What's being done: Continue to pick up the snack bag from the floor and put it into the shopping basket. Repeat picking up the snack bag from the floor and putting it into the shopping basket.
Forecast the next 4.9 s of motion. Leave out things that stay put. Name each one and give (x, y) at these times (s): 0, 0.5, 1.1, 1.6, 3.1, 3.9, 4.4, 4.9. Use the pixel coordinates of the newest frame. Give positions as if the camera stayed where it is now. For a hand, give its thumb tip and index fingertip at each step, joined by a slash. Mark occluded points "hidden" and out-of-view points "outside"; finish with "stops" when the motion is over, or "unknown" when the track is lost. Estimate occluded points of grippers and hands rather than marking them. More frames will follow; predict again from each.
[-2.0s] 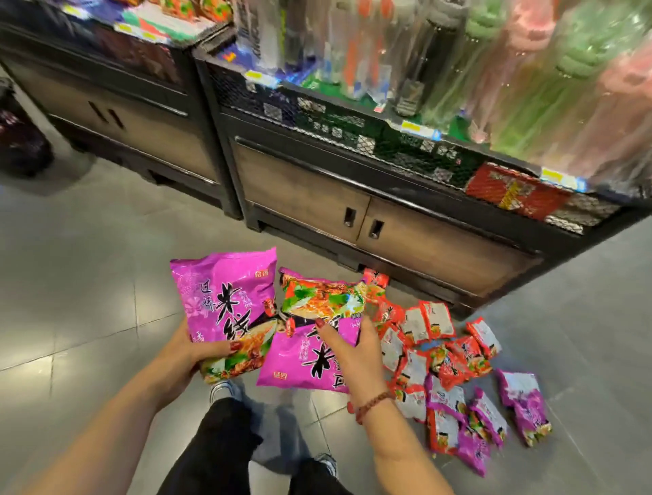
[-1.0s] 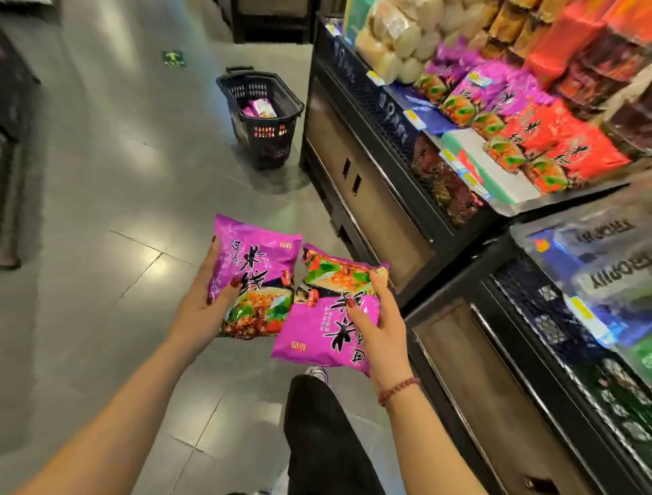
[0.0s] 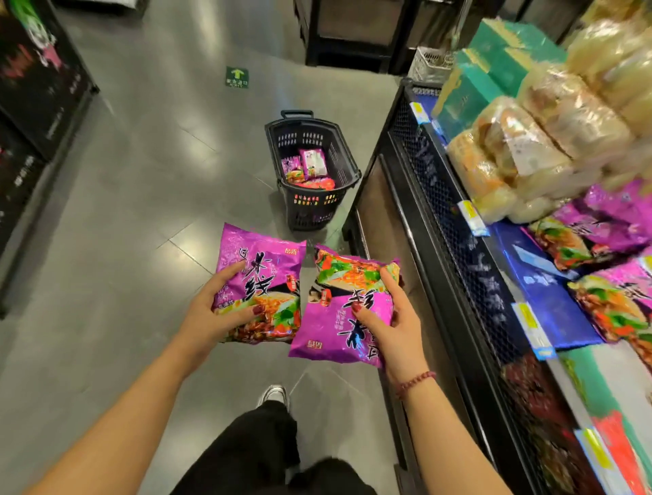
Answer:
purple noodle snack bag: (260, 285) (263, 163) (283, 90) (291, 91) (294, 184) (296, 169) stops
purple noodle snack bag: (344, 305) (328, 173) (328, 95) (331, 94) (320, 182) stops
left hand: (257, 309)/(244, 262) (265, 178)/(253, 141) (283, 98)/(276, 75) (291, 97)/(287, 78) (302, 187)/(294, 176) (306, 117)/(306, 112) (317, 105)/(322, 110) (344, 168)/(358, 180)
right hand: (352, 309)/(379, 269) (334, 174)/(350, 150) (330, 95)/(342, 80) (333, 93)/(342, 82) (314, 187)/(315, 175) (324, 124)/(330, 119) (335, 122)/(351, 123) (343, 195)/(365, 212)

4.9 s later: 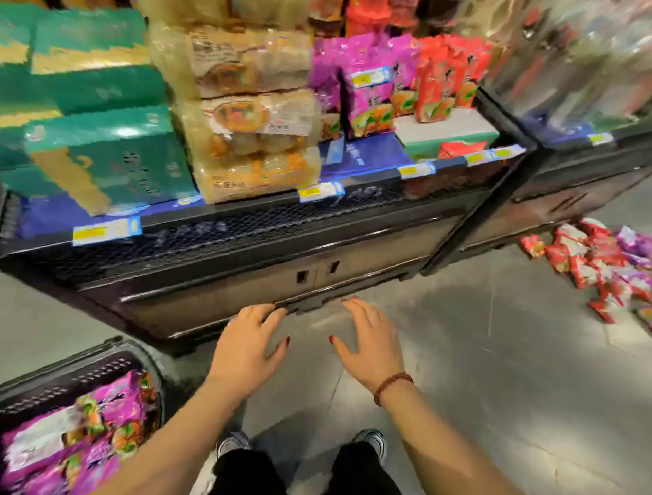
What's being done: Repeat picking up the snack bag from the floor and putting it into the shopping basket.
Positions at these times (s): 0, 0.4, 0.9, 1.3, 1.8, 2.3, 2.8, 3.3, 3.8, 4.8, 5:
red noodle snack bag: hidden hidden (602, 274) (602, 274) (602, 274) (602, 274) (602, 274) (602, 274) (602, 274) (648, 253) outside
red noodle snack bag: hidden hidden (621, 294) (621, 294) (621, 294) (621, 294) (621, 294) (621, 294) (621, 294) outside outside
left hand: (285, 340)/(281, 319) (475, 337)/(476, 307) (593, 298)/(606, 279) (641, 251)/(651, 237) outside outside outside outside (622, 274)/(611, 261) (649, 254)/(642, 245) outside
right hand: (333, 336)/(343, 304) (540, 355)/(552, 329) outside outside outside outside outside outside (641, 287)/(644, 285) outside outside

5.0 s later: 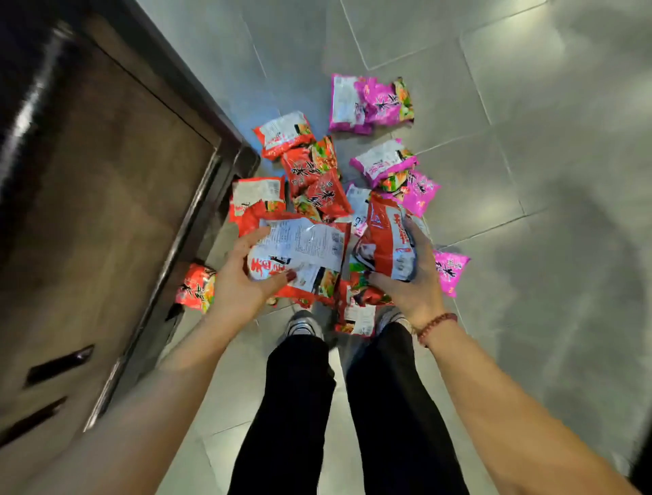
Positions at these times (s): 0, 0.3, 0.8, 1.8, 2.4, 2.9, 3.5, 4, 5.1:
red noodle snack bag: (297, 255) (203, 334) hidden hidden hidden hidden hidden hidden outside
red noodle snack bag: (383, 245) (412, 251) hidden hidden hidden hidden hidden hidden outside
left hand: (294, 277)/(271, 232) (175, 416)/(127, 281) unknown
right hand: (364, 278)/(396, 223) (384, 326)/(416, 203) unknown

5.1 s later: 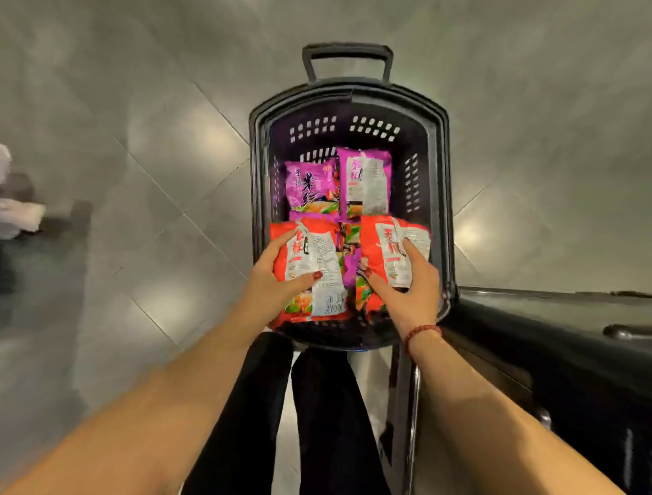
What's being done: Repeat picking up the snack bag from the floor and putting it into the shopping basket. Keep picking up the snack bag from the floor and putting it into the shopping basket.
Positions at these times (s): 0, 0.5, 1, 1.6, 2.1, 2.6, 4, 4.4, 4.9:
red noodle snack bag: (311, 270) (326, 265) (323, 270) (327, 277) (327, 277) (327, 277) hidden hidden hidden
red noodle snack bag: (392, 263) (376, 267) (376, 269) (374, 271) (374, 271) (374, 271) hidden hidden hidden
left hand: (318, 280)/(299, 235) (333, 274)/(316, 241) (330, 292)/(328, 251) (329, 279)/(329, 242) (333, 309)/(360, 262) outside unknown
right hand: (370, 270)/(405, 240) (356, 282)/(379, 254) (352, 291)/(364, 250) (361, 283)/(374, 249) (380, 318)/(419, 283) outside unknown

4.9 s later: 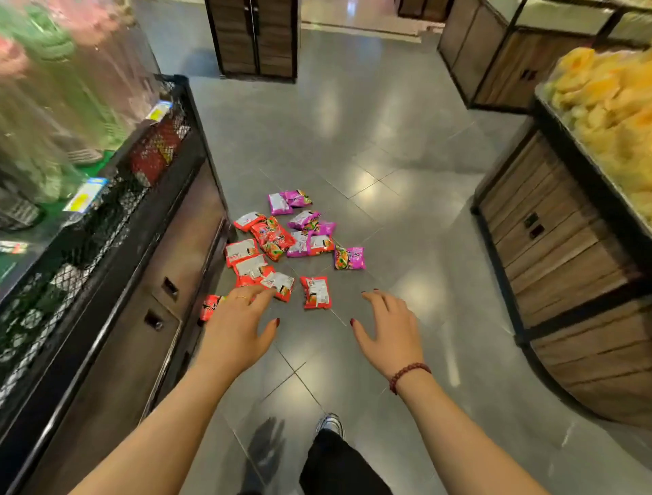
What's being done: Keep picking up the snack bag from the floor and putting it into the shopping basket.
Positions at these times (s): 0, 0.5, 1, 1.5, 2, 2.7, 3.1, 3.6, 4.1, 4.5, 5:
red noodle snack bag: (316, 292) (316, 292) (316, 292) (316, 292) (316, 289) (317, 296) (285, 267) (235, 227) (206, 246) (243, 309) outside
purple noodle snack bag: (349, 257) (349, 257) (349, 257) (349, 257) (347, 258) (347, 265) (317, 244) (263, 199) (205, 200) (210, 267) (195, 475)
left hand: (271, 330)/(268, 299) (292, 219)/(288, 203) (299, 183)/(291, 170) (313, 224)/(297, 223) (319, 280)/(303, 273) (320, 286)/(307, 279) (295, 252)/(276, 246) (239, 192)/(213, 203) (206, 193)/(176, 222) (243, 241)/(223, 302) outside
right hand: (354, 323)/(364, 299) (356, 220)/(362, 207) (355, 176)/(355, 167) (352, 202)/(348, 196) (348, 252)/(339, 242) (342, 262)/(335, 251) (313, 235)/(307, 221) (256, 177)/(242, 165) (205, 175)/(169, 171) (215, 240)/(168, 246) (211, 467)/outside

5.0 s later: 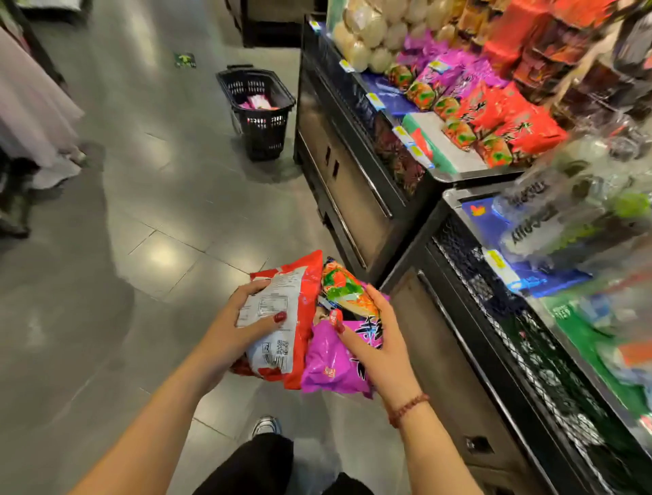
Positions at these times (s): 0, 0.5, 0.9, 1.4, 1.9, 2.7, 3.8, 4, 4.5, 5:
red noodle snack bag: (280, 320) (248, 197) (264, 125) (242, 63) (231, 33) (217, 1) (239, 86) (239, 86) (236, 73) (236, 73)
purple noodle snack bag: (343, 330) (300, 198) (304, 116) (274, 71) (258, 34) (241, 12) (257, 93) stops
left hand: (282, 319)/(271, 282) (251, 197)/(238, 180) (266, 127)/(253, 113) (245, 65)/(234, 62) (233, 40)/(224, 33) (219, 16)/(215, 9) (243, 102)/(236, 91) (249, 105)/(244, 92) (245, 91)/(243, 85) (240, 35)/(243, 38)
right hand: (336, 330)/(360, 289) (295, 196)/(310, 176) (300, 115)/(305, 100) (270, 71)/(277, 57) (255, 34)/(260, 24) (239, 14)/(243, 3) (256, 95)/(256, 87) (253, 98)/(252, 92) (254, 88)/(256, 84) (254, 50)/(260, 48)

